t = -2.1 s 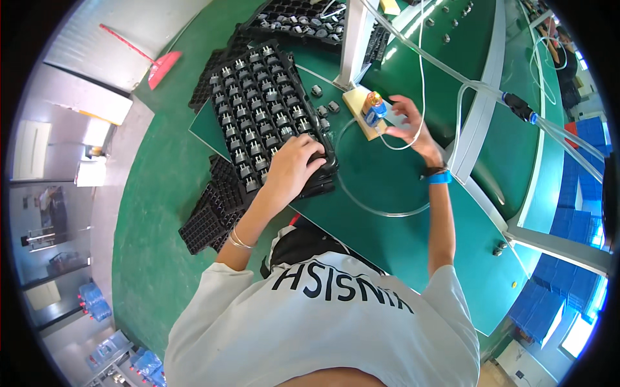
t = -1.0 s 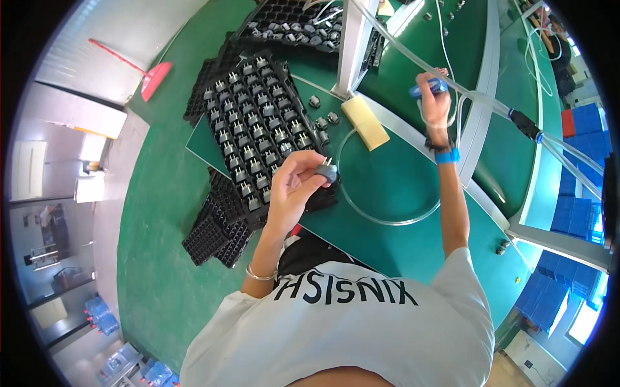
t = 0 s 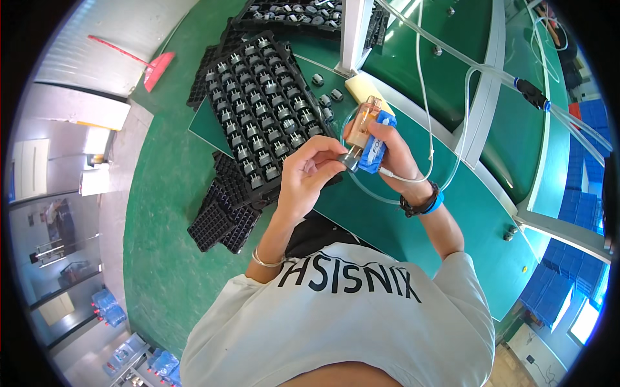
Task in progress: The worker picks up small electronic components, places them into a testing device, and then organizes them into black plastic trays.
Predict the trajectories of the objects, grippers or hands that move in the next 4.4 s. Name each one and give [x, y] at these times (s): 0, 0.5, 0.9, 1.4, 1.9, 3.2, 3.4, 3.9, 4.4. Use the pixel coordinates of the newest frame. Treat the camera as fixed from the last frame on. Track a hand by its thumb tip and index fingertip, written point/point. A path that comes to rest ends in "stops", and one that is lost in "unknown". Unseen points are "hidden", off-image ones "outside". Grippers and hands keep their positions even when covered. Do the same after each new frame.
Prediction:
blue and amber handheld tester: [370, 135] [397, 101] [379, 92] [375, 93] [378, 92] [363, 130] [368, 134] [385, 94] [379, 93]
small grey plug adapter: [350, 161] [373, 103] hidden hidden hidden hidden hidden hidden hidden
small grey plug adapter: hidden hidden [301, 152] [303, 154] [302, 159] [346, 152] [348, 154] hidden hidden
left hand: [343, 167]/[340, 150] [310, 150]/[302, 134] [308, 162]/[305, 151] [297, 156]/[297, 146] [295, 159]/[300, 150] [345, 160]/[340, 142] [342, 164]/[332, 142] [288, 167]/[286, 159] [279, 166]/[281, 159]
right hand: [370, 122]/[349, 121] [387, 103]/[383, 91] [370, 103]/[378, 82] [361, 111]/[377, 80] [370, 98]/[379, 82] [363, 118]/[346, 117] [366, 120]/[353, 120] [375, 101]/[384, 80] [365, 112]/[379, 79]

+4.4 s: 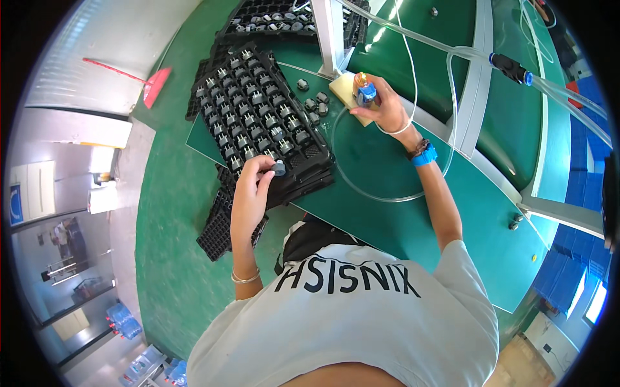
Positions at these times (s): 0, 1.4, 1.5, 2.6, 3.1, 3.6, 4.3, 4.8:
blue and amber handheld tester: [365, 91] [365, 88] [366, 88] [351, 71] [353, 87] [342, 91] stops
small grey plug adapter: [278, 168] [295, 178] [296, 178] [355, 199] hidden hidden hidden hidden
left hand: [272, 173]/[273, 165] [286, 175]/[296, 169] [286, 175]/[296, 169] [351, 202]/[358, 192] [123, 342]/[159, 320] [94, 230]/[108, 211] [110, 267]/[93, 226] [128, 272]/[90, 211]
right hand: [353, 112]/[364, 77] [349, 107]/[360, 80] [349, 107]/[361, 81] [352, 111]/[361, 86] [359, 111]/[374, 77] [372, 115]/[377, 74] [449, 358]/outside [489, 271]/[504, 262]

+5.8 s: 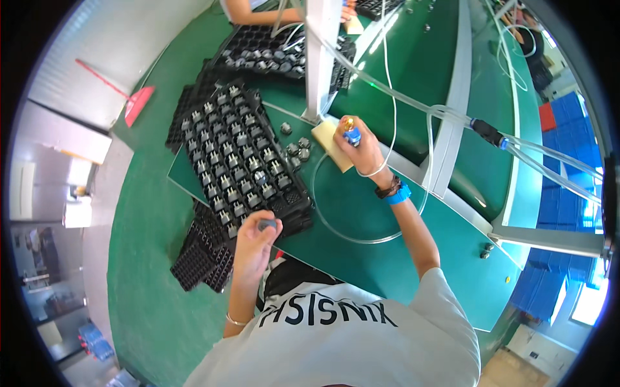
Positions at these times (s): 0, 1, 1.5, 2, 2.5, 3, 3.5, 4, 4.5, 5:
blue and amber handheld tester: [351, 133] [351, 199] [367, 167] [350, 139] [352, 135] [409, 97] [334, 186] [367, 142] [351, 139] [382, 112]
small grey plug adapter: [266, 224] [330, 221] [345, 172] hidden hidden hidden hidden hidden hidden hidden
small grey plug adapter: hidden [253, 224] [249, 222] [246, 220] [245, 220] [274, 211] [320, 218] [346, 150] hidden hidden
left hand: [272, 229]/[270, 215] [328, 232]/[324, 212] [294, 219]/[283, 202] [248, 226]/[247, 217] [237, 220]/[239, 214] [267, 214]/[265, 196] [312, 220]/[311, 204] [252, 220]/[245, 208] [231, 231]/[229, 224] [221, 219]/[232, 210]
right hand: [343, 135]/[349, 123] [352, 186]/[330, 189] [365, 159]/[355, 150] [340, 149]/[350, 124] [340, 138]/[348, 123] [399, 91]/[406, 87] [334, 175]/[317, 169] [358, 146]/[354, 136] [339, 151]/[351, 124] [368, 111]/[377, 102]

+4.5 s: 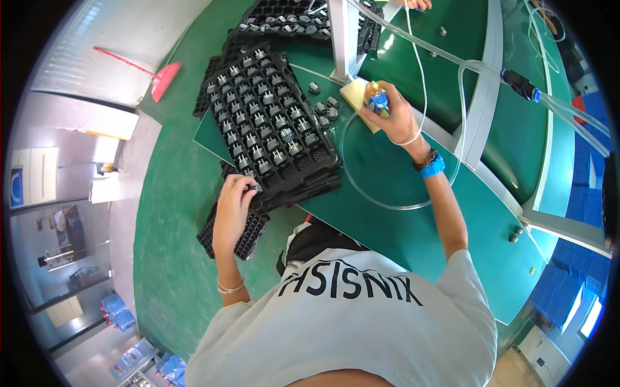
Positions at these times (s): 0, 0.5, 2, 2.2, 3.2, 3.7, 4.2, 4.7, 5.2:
blue and amber handheld tester: [377, 99] [408, 74] [358, 142] [396, 96] [381, 92] [438, 59] [415, 79] [363, 144] [363, 145]
small grey plug adapter: [252, 189] [254, 179] [333, 162] [372, 102] hidden hidden hidden hidden hidden
small grey plug adapter: [311, 138] [311, 138] [311, 138] [311, 138] [310, 140] [307, 140] [328, 151] [342, 165] [343, 162]
left hand: [253, 193]/[251, 184] [241, 177]/[253, 168] [325, 172]/[314, 153] [299, 151]/[292, 138] [312, 144]/[308, 134] [300, 141]/[304, 129] [325, 155]/[319, 137] [345, 176]/[339, 156] [339, 177]/[329, 156]
right hand: [365, 111]/[377, 84] [394, 73]/[404, 65] [362, 129]/[349, 121] [389, 97]/[385, 87] [365, 98]/[375, 82] [429, 55]/[438, 48] [411, 70]/[404, 66] [362, 141]/[341, 137] [368, 136]/[349, 126]

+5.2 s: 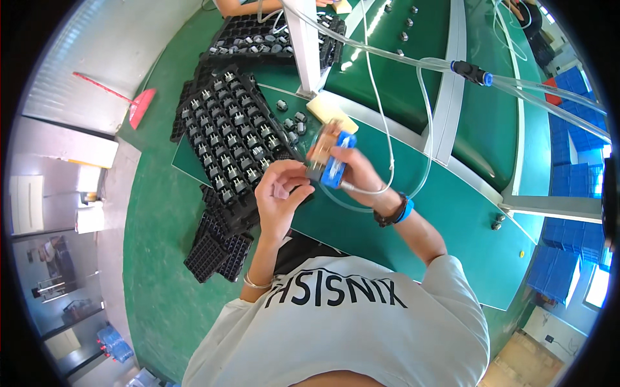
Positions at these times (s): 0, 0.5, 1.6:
blue and amber handheld tester: [331, 155] [346, 109] [345, 107]
small grey plug adapter: hidden [256, 173] [284, 169]
left hand: [310, 188]/[299, 168] [266, 177]/[259, 167] [291, 176]/[273, 161]
right hand: [335, 145]/[317, 139] [335, 115]/[340, 95] [329, 120]/[344, 95]

